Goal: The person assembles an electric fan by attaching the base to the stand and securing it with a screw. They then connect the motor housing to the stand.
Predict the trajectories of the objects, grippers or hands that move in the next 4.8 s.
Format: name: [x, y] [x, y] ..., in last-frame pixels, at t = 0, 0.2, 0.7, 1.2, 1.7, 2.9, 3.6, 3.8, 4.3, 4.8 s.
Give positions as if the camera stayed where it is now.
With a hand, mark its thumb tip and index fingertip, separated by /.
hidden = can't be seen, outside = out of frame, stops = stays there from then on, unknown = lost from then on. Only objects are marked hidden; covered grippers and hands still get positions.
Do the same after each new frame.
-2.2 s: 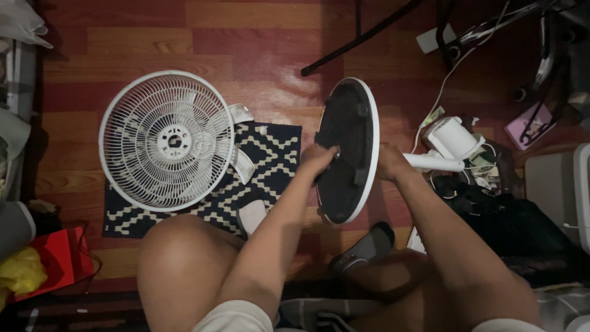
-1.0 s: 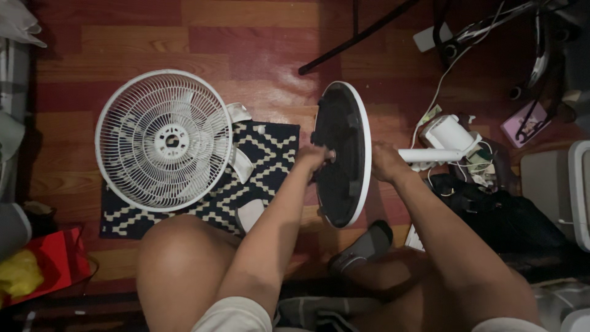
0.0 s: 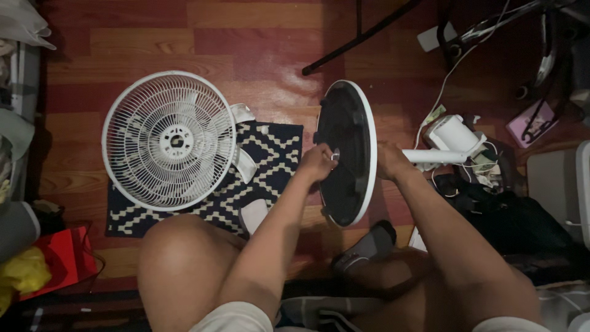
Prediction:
white fan stand pole: [417, 156] [418, 159] [416, 156] [415, 156] [417, 161] [413, 155] [416, 161] [416, 165] stops
left hand: [335, 163]/[329, 160] [325, 160]/[328, 155] [328, 147]/[329, 167] [332, 151]/[329, 157] [333, 156]/[329, 149] [328, 143]/[324, 147] [330, 155]/[330, 150] [329, 153]/[333, 145] stops

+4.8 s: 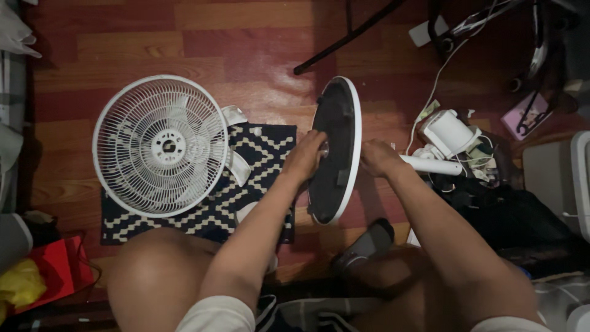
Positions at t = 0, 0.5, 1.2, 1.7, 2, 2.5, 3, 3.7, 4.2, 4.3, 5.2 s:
round white fan base: [336, 150] [336, 151] [333, 147] [334, 149] [335, 149] [322, 154] [317, 161] [327, 158] stops
white fan stand pole: [411, 163] [413, 165] [414, 167] [413, 163] [414, 164] [427, 154] [411, 146] [353, 149] [371, 192] [373, 189] [367, 158]
left hand: [321, 152]/[326, 139] [316, 153]/[330, 143] [327, 140]/[325, 154] [326, 144]/[326, 155] [324, 148]/[324, 157] [293, 116]/[292, 113] [373, 160]/[375, 142] [308, 154]/[319, 121] [320, 162]/[326, 120] [324, 169]/[330, 135] [353, 178]/[369, 149]
right hand: [360, 156]/[363, 152] [359, 158]/[360, 156] [356, 159]/[357, 154] [357, 159]/[357, 155] [357, 159]/[359, 156] [352, 166]/[355, 158] [317, 149]/[310, 144] [321, 159]/[323, 158] [365, 198]/[373, 178] [383, 186]/[425, 163] [365, 160]/[372, 138]

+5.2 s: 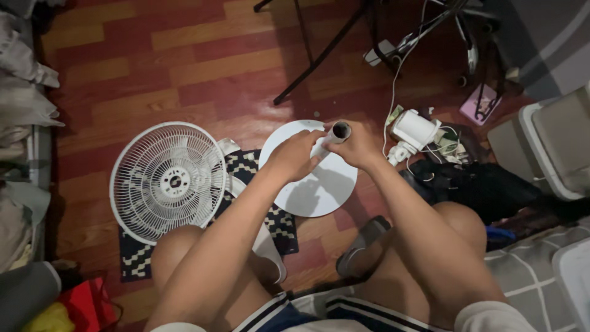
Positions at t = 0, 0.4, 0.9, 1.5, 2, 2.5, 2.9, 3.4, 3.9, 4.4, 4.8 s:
white fan stand pole: [326, 145] [331, 149] [334, 156] [334, 154] [340, 151] [334, 147] [334, 147] [334, 147] [333, 151] [332, 155] [349, 134]
white fan motor housing: [414, 130] [414, 130] [414, 130] [414, 130] [414, 130] [414, 130] [415, 129] [420, 124] [475, 65] outside [529, 6]
left hand: [316, 160]/[323, 135] [317, 160]/[325, 134] [341, 145]/[345, 133] [339, 131]/[342, 127] [362, 145]/[365, 120] [409, 171]/[416, 133] [410, 156]/[411, 122] [415, 150]/[421, 115] [406, 134]/[417, 109] [349, 154]/[347, 136] [359, 146]/[356, 128]
right hand: [325, 146]/[327, 128] [330, 147]/[333, 133] [334, 147]/[341, 133] [340, 133]/[345, 129] [361, 153]/[375, 119] [413, 148]/[418, 145] [393, 148]/[394, 149] [395, 145]/[397, 143] [433, 111]/[437, 104] [458, 89]/[462, 67] [400, 103]/[415, 76]

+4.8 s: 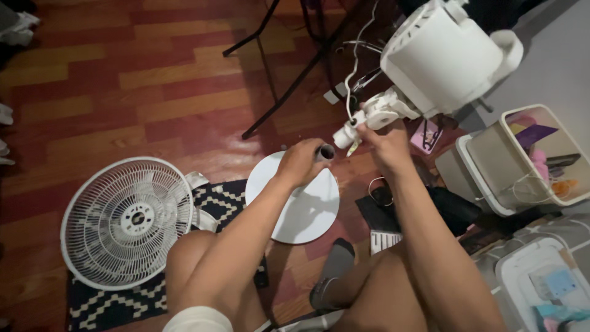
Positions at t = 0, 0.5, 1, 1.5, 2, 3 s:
white fan stand pole: [318, 160] [319, 172] [322, 170] [326, 165] stops
white fan motor housing: [441, 59] [413, 65] [410, 72] [393, 89] [386, 94] [380, 101]
right hand: [360, 128]/[368, 106] [348, 136]/[350, 121] [350, 144]/[357, 128] [341, 152]/[347, 135] [336, 153]/[343, 136] [338, 157]/[342, 144]

